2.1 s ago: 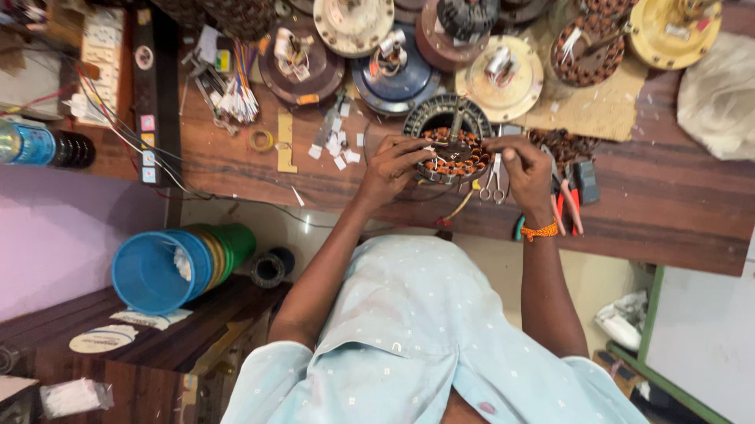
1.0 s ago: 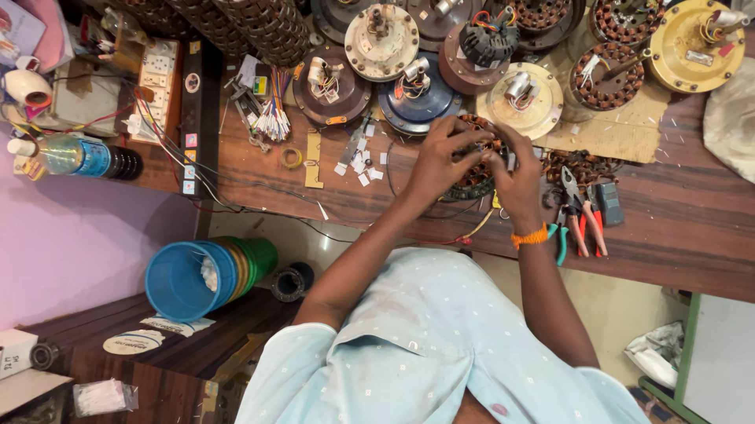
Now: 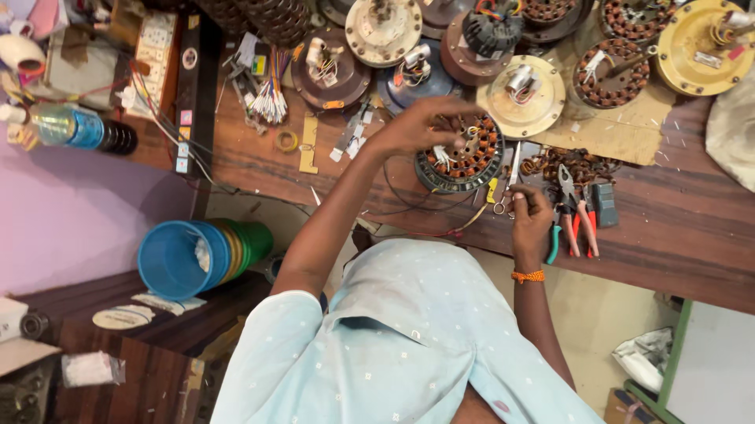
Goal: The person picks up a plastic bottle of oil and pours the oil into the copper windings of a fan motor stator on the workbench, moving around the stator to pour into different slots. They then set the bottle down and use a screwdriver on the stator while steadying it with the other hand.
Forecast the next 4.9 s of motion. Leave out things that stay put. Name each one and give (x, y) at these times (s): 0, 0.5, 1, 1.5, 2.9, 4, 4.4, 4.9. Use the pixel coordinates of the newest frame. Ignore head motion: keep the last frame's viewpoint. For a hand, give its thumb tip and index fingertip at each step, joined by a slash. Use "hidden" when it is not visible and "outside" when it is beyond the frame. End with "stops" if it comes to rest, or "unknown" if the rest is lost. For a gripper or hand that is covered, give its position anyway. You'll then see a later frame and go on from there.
plastic oil bottle with blue label: (73, 128) (73, 128) (73, 128) (73, 128) (75, 205) (385, 293) (410, 234) (623, 262)
white bottle cap: (7, 113) (7, 113) (7, 113) (7, 113) outside (338, 292) (383, 236) (314, 128)
left hand: (467, 146)/(488, 108) (479, 138)/(489, 131) (485, 134)/(481, 128) (352, 50)/(355, 29) (68, 227)/(13, 207) (349, 296)/(383, 322) (385, 267)/(413, 241) (327, 131)/(309, 118)
right hand: (517, 193)/(512, 189) (512, 209)/(507, 204) (514, 181)/(507, 177) (523, 168)/(522, 164) (295, 273)/(283, 240) (396, 340)/(397, 223) (386, 281)/(438, 190) (593, 272)/(658, 277)

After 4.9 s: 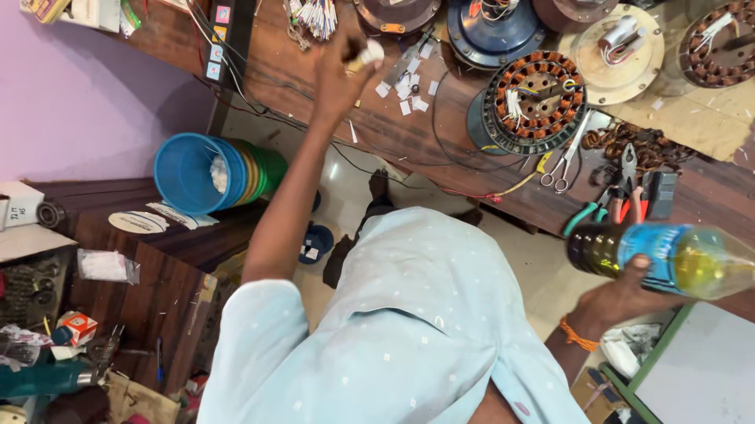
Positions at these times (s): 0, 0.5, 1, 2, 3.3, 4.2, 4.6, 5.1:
plastic oil bottle with blue label: (663, 258) (706, 330) (616, 225) (532, 207) (652, 204) (526, 323) (641, 323) (652, 336)
white bottle cap: (372, 52) (367, 74) stops
left hand: (383, 59)/(367, 38) (375, 79)/(365, 43) (498, 215)/(528, 164) (524, 138)/(541, 154) (522, 207)/(547, 164) (553, 104)/(559, 79) (513, 115)/(522, 91) (508, 135)/(518, 112)
right hand: (637, 263)/(701, 280) (696, 322)/(725, 349) (590, 267)/(639, 216) (506, 235)/(581, 184) (608, 238)/(659, 185) (547, 390)/(550, 266) (640, 351)/(653, 272) (674, 403)/(708, 265)

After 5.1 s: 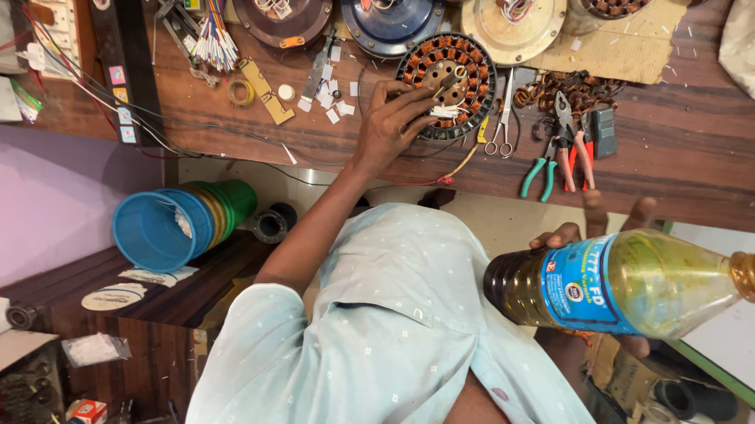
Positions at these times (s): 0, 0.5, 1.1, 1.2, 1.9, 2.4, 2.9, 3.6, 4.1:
plastic oil bottle with blue label: (613, 284) (540, 223) (525, 161) (512, 151) (523, 160) (541, 135) (546, 118) (603, 75) (543, 48)
left hand: (434, 120)/(435, 97) (405, 126)/(404, 110) (460, 211)/(471, 140) (472, 205)/(476, 120) (479, 214)/(492, 126) (381, 134)/(392, 125) (439, 149)/(442, 125) (437, 137)/(442, 110) (430, 120)/(435, 105)
right hand: (631, 356)/(641, 209) (512, 271)/(558, 190) (514, 209)/(533, 132) (492, 200)/(524, 128) (494, 198)/(521, 141) (519, 177)/(571, 106) (536, 154)/(548, 83) (552, 92)/(625, 78) (488, 74)/(584, 52)

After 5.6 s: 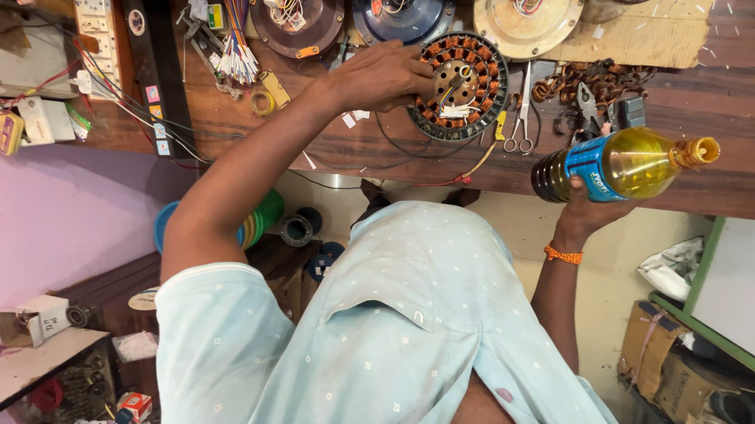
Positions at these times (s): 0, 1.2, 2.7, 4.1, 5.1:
plastic oil bottle with blue label: (613, 166) (553, 112) (569, 102) (567, 97) (590, 162)
left hand: (414, 107)/(424, 97) (358, 179)/(356, 174) (346, 189)/(345, 181) (355, 194)/(354, 183) (422, 67)/(433, 54)
right hand: (573, 173)/(660, 155) (547, 154)/(541, 81) (566, 142)/(558, 72) (554, 136)/(552, 65) (558, 179)/(612, 150)

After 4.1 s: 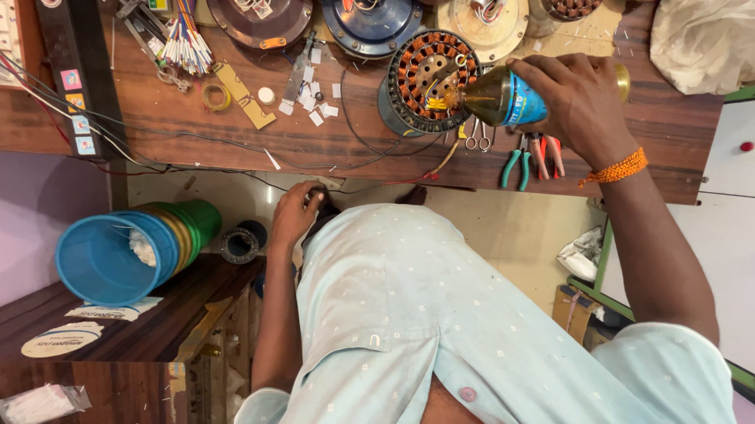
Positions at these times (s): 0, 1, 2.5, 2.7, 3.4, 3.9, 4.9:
copper-wound fan stator with white leads: (436, 77) (435, 83) (432, 92) stops
plastic oil bottle with blue label: (531, 94) (539, 156) outside outside (536, 3) (557, 33) (562, 112)
black slotted motor housing ring: (434, 81) (433, 88) (429, 96) stops
left hand: (322, 195)/(320, 184) (394, 64)/(401, 54) (293, 192)/(299, 190) (290, 211)/(294, 207) (286, 191)/(287, 186) (285, 177)/(288, 171) (286, 151)/(291, 146)
right hand: (518, 130)/(518, 65) (516, 172)/(554, 146) (491, 10)/outside (504, 2)/outside (541, 40)/outside (557, 72)/(531, 11) (546, 149)/(557, 83)

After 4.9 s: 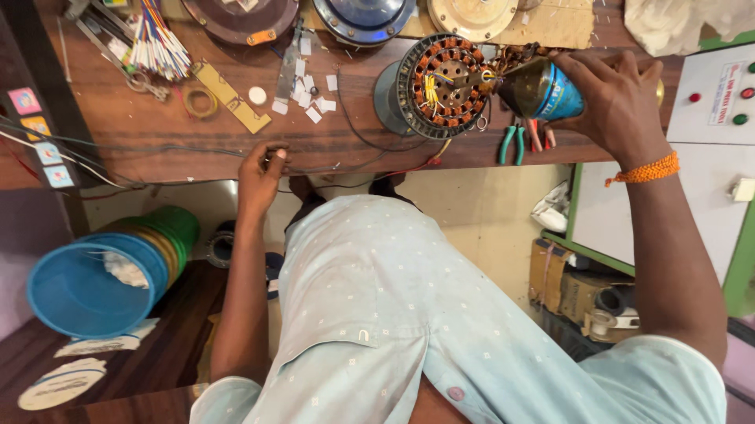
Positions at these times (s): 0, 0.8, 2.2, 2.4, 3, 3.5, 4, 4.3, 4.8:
plastic oil bottle with blue label: (566, 91) (540, 145) (552, 119) (560, 111) (565, 72) (562, 42) (540, 24) (530, 21) outside
left hand: (283, 153)/(286, 146) (297, 134)/(303, 137) (245, 130)/(273, 133) (268, 137)/(295, 141) (272, 153)/(299, 151) (274, 164)/(302, 160) (266, 178)/(292, 169) (262, 183)/(289, 172) (329, 136)/(342, 133)
right hand: (550, 128)/(562, 63) (516, 178)/(542, 118) (529, 153)/(544, 94) (544, 143)/(552, 88) (553, 107)/(560, 55) (550, 78)/(554, 24) (537, 56)/(528, 4) (543, 54)/(504, 6) (527, 38)/outside

